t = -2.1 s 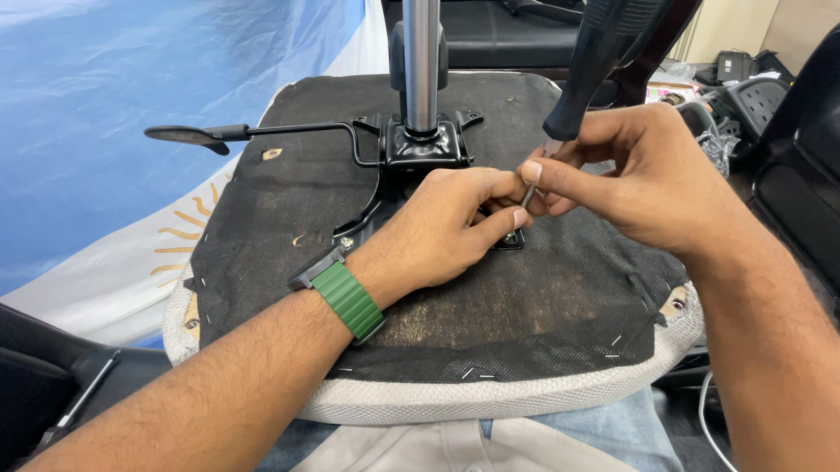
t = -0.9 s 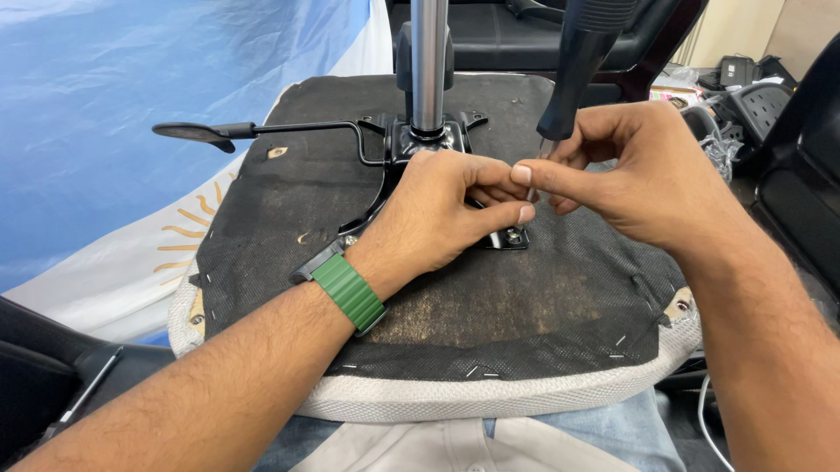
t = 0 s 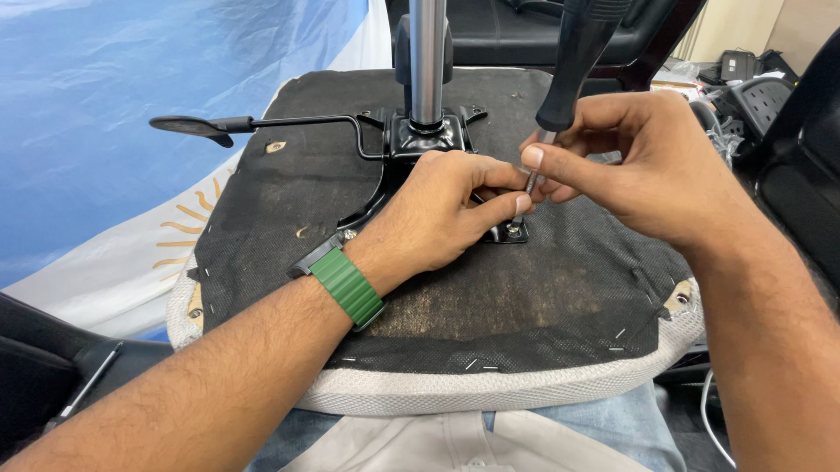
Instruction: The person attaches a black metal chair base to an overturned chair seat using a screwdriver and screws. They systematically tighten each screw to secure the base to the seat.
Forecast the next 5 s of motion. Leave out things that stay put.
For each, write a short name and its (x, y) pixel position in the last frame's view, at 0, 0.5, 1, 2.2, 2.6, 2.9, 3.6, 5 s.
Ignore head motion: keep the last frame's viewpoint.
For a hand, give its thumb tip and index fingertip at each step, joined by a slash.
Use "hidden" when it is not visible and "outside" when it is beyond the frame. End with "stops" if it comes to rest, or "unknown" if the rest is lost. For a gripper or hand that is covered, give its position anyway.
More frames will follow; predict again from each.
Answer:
black-handled screwdriver: (559, 108) (569, 114) (575, 115) (568, 113) (586, 114) (552, 106) (579, 113) (565, 108)
left hand: (531, 204)/(532, 194) (532, 205)/(534, 186) (537, 213)/(534, 187) (525, 214)/(524, 206) (530, 216)/(524, 198) (523, 211)/(522, 196) (488, 195)/(518, 183) (527, 207)/(524, 194)
right hand: (530, 158)/(541, 157) (528, 163)/(557, 164) (528, 164)/(560, 167) (530, 163)/(539, 156) (528, 167)/(561, 173) (530, 158)/(536, 154) (525, 166)/(551, 165) (520, 158)/(535, 153)

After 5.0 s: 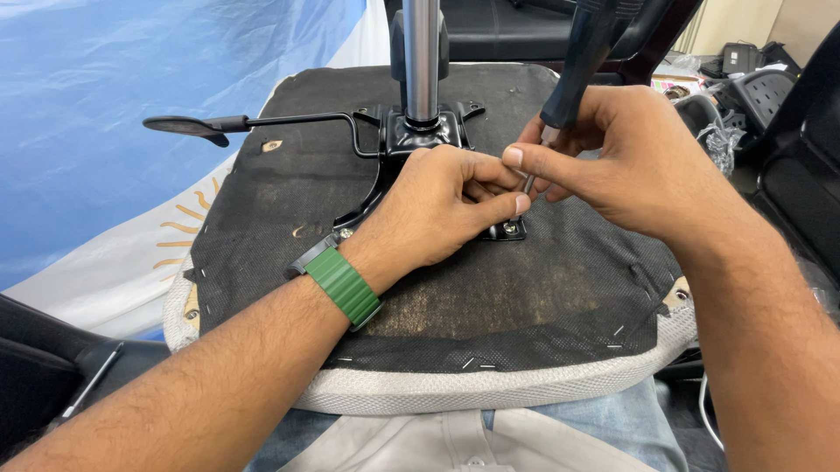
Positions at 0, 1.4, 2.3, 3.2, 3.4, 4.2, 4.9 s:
black-handled screwdriver: (562, 105) (544, 104) (547, 101) (540, 102) (539, 102) (538, 95) (542, 101)
left hand: (525, 205)/(522, 192) (513, 209)/(517, 194) (491, 205)/(514, 202) (527, 212)/(519, 199) (527, 211)/(521, 201) (520, 211)/(518, 198) (519, 207)/(513, 198)
right hand: (517, 156)/(532, 151) (516, 157)/(532, 149) (519, 153)/(537, 149) (549, 108)/(540, 65) (544, 101)/(533, 67) (522, 111)/(542, 69) (528, 115)/(541, 77)

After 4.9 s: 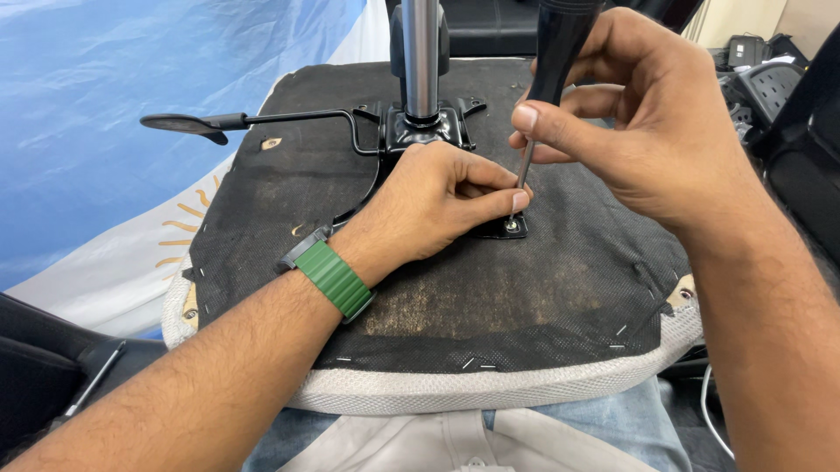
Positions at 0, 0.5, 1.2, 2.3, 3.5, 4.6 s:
black-handled screwdriver: (545, 94) (543, 94) (538, 92) (536, 92) (547, 90) (412, 67)
left hand: (521, 205)/(516, 195) (520, 203)/(514, 196) (520, 203)/(516, 198) (522, 205)/(524, 196) (519, 212)/(519, 201) (401, 197)/(410, 175)
right hand: (530, 109)/(544, 70) (523, 107)/(536, 70) (506, 106)/(530, 60) (536, 72)/(544, 58) (540, 94)/(534, 77) (397, 32)/(396, 23)

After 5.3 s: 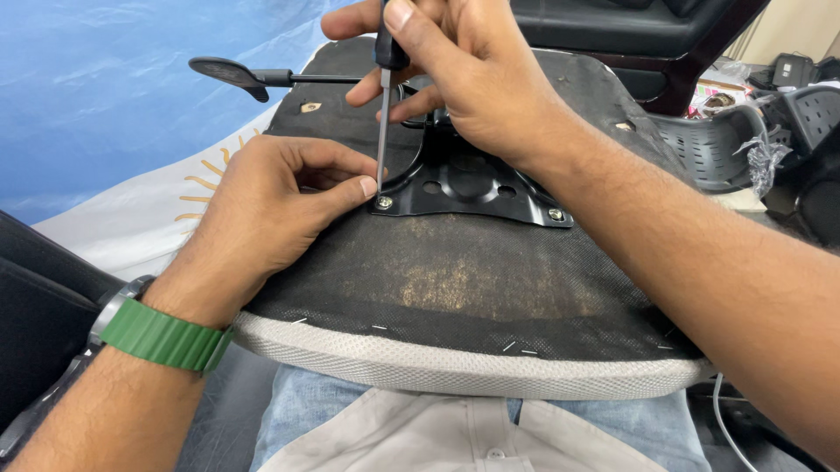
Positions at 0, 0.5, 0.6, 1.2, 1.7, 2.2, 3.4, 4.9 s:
black-handled screwdriver: (391, 52) (381, 66) (383, 64) (378, 73) (378, 76) (374, 77) (358, 64) (371, 74)
right hand: (395, 9)/(350, 16) (382, 37)/(349, 11) (383, 36)/(350, 3) (377, 49)/(350, 20) (380, 51)/(349, 40) (363, 60)/(361, 37) (336, 73)/outside (365, 61)/(335, 18)

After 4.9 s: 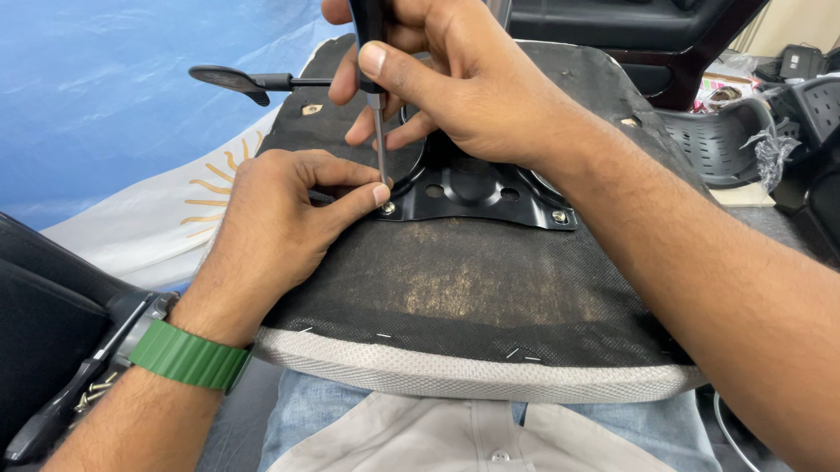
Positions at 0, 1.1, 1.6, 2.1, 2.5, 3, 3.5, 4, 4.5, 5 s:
black-handled screwdriver: (371, 68) (371, 61) (381, 59) (403, 74) (399, 69) (398, 69) (394, 71) (386, 70) (362, 75) (362, 67)
right hand: (366, 55)/(334, 9) (356, 78)/(347, 42) (359, 81)/(362, 32) (389, 53)/(381, 39) (386, 52)/(368, 19) (388, 57)/(364, 34) (382, 56)/(369, 43) (379, 58)/(367, 32) (343, 88)/(340, 39) (346, 76)/(330, 41)

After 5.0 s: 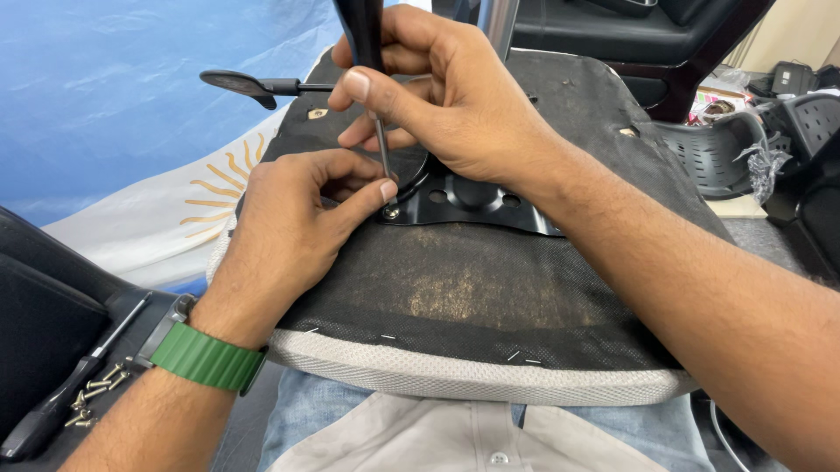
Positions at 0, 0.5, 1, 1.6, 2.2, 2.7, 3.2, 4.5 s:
black-handled screwdriver: (370, 73) (376, 72) (384, 75) (383, 79) (385, 79) (390, 72) (388, 71) (407, 83)
left hand: (390, 188)/(382, 179) (386, 186)/(378, 181) (386, 188)/(379, 180) (390, 205)/(380, 189) (389, 204)/(380, 186) (389, 201)/(378, 188) (388, 202)/(380, 189) (306, 156)/(306, 159)
right hand: (356, 82)/(340, 47) (365, 71)/(345, 30) (359, 87)/(363, 57) (343, 91)/(362, 49) (345, 86)/(369, 57) (353, 77)/(376, 44) (354, 77)/(377, 47) (406, 62)/(400, 65)

